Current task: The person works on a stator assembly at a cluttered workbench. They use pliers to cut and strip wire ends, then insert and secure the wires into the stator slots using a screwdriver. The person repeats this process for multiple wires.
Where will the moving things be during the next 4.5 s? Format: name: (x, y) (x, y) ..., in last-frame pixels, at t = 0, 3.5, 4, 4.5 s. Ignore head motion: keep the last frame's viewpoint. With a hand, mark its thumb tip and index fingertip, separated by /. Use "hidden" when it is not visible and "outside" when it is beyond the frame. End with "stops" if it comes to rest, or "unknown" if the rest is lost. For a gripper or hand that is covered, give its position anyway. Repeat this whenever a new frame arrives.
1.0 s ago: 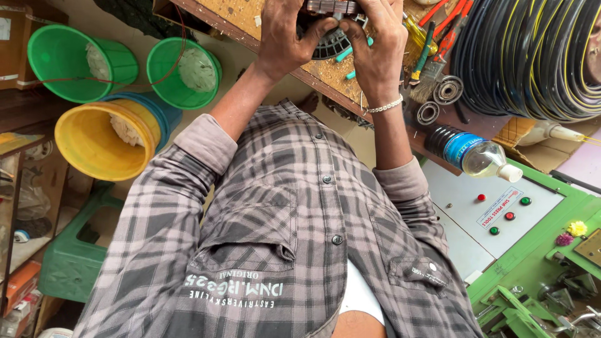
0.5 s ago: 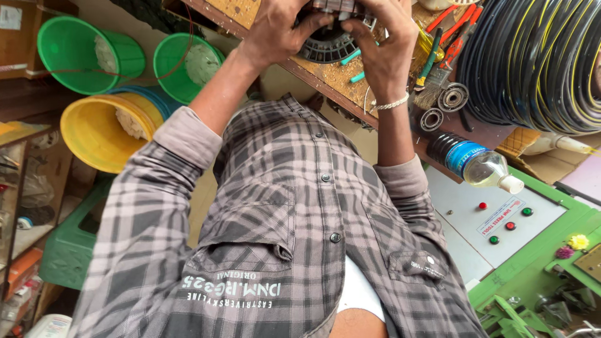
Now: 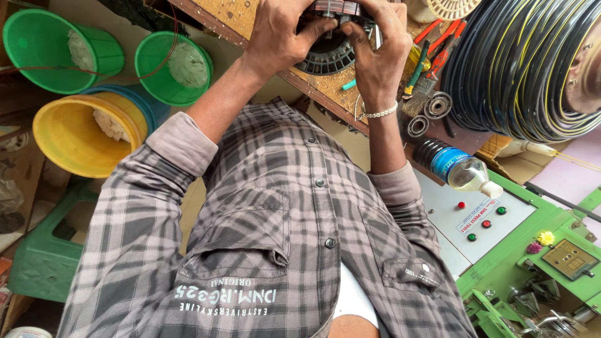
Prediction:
round stator with copper windings: (336, 8) hidden hidden (329, 25)
right hand: (339, 22)/outside (386, 37)/(381, 47) (349, 32)/(368, 37) (338, 27)/(357, 3)

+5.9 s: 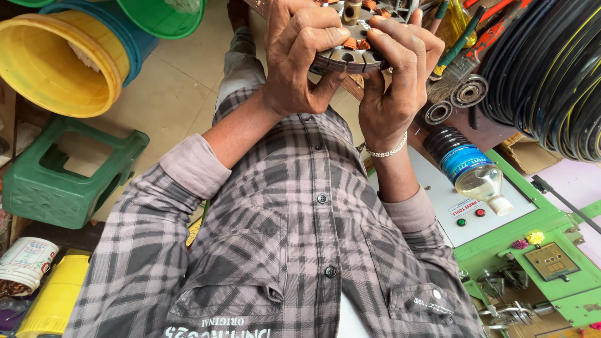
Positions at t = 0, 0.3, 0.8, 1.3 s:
round stator with copper windings: (350, 39) (352, 38) (384, 18) (384, 28)
left hand: (353, 68)/(341, 32) (360, 59)/(344, 24) (373, 39)/outside (371, 49)/(367, 6)
right hand: (362, 58)/(373, 31) (364, 52)/(378, 27) (400, 53)/(404, 32) (391, 63)/(401, 38)

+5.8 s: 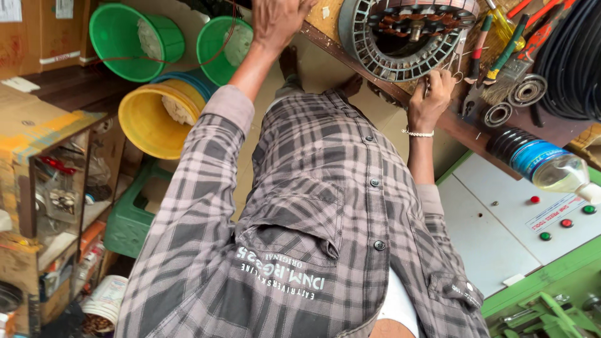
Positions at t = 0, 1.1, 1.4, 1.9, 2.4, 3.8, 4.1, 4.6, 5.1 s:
metal scissors: (457, 54) (473, 81) (489, 112) (451, 110) (453, 109) (443, 108) (440, 111) (474, 106) (489, 68)
small white insulation paper piece: hidden outside (439, 50) (482, 62) (476, 59) (467, 61) (460, 61) (458, 49) (442, 77)
left hand: outside/(297, 1) outside (431, 38)/(439, 30) (487, 50)/(483, 53) (480, 47)/(477, 49) (472, 51)/(472, 50) (466, 49)/(459, 51) (454, 40)/(461, 43) (436, 74)/(434, 72)
right hand: (425, 83)/(427, 76) (463, 93)/(468, 86) (450, 130)/(455, 114) (414, 160)/(410, 121) (415, 158)/(412, 119) (404, 163)/(397, 121) (404, 162)/(398, 124) (431, 140)/(440, 124) (469, 90)/(473, 77)

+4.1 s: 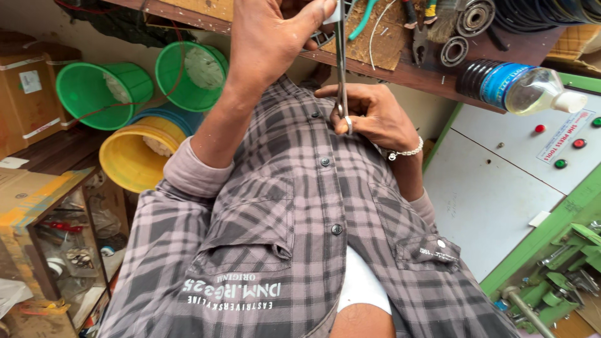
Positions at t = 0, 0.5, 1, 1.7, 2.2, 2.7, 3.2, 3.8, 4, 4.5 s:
metal scissors: (341, 68) (390, 46) (384, 2) (389, 6) stops
small white insulation paper piece: (332, 12) (317, 3) (319, 35) (329, 49) (329, 43) (329, 36) (330, 47) (332, 61) (333, 69) hidden
left hand: outside/(327, 2) outside (313, 36)/(309, 34) (321, 46)/(325, 47) (321, 40)/(316, 39) (329, 44)/(331, 32) (331, 53)/(335, 40) (327, 63)/(328, 61) (325, 64)/(326, 63) (313, 58)/(307, 58)
right hand: (331, 131)/(320, 95) (368, 96)/(372, 77) (381, 32)/(378, 17) (334, 48)/(342, 51) (327, 35)/(330, 32) (343, 38)/(345, 33) (346, 48)/(348, 40) (337, 69)/(343, 62) (336, 70)/(341, 63) (324, 52)/(323, 47)

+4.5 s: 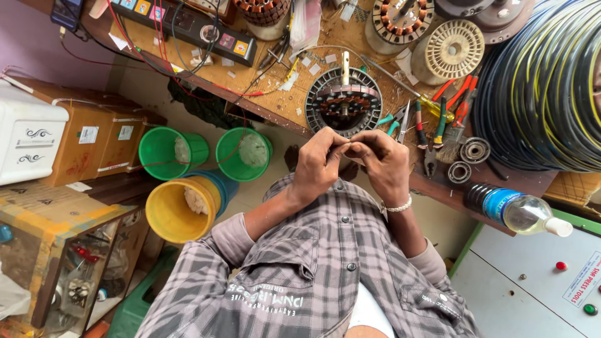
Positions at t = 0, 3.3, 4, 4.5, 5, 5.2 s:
left hand: (347, 144)/(343, 143) (355, 113)/(353, 112) (355, 107)/(354, 105) (353, 116)/(351, 109) unknown
right hand: (355, 144)/(354, 140) (365, 105)/(367, 105) (369, 102)/(361, 96) (356, 107)/(370, 97) (355, 120)/(366, 102) (353, 118)/(363, 102)

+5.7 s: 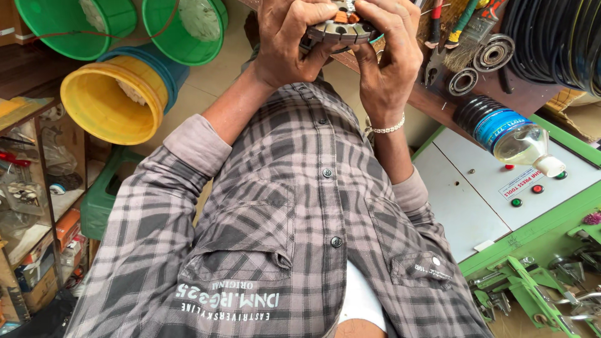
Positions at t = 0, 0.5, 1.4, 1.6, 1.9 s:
round stator with copper windings: (342, 22) (340, 18) (349, 8) stops
left hand: (346, 41)/(328, 12) (348, 38)/(328, 11) (340, 36)/(355, 14) (345, 35)/(355, 6) (347, 32)/(355, 7)
right hand: (346, 40)/(362, 7) (346, 31)/(362, 8) (358, 25)/outside (356, 26)/outside (354, 26)/outside

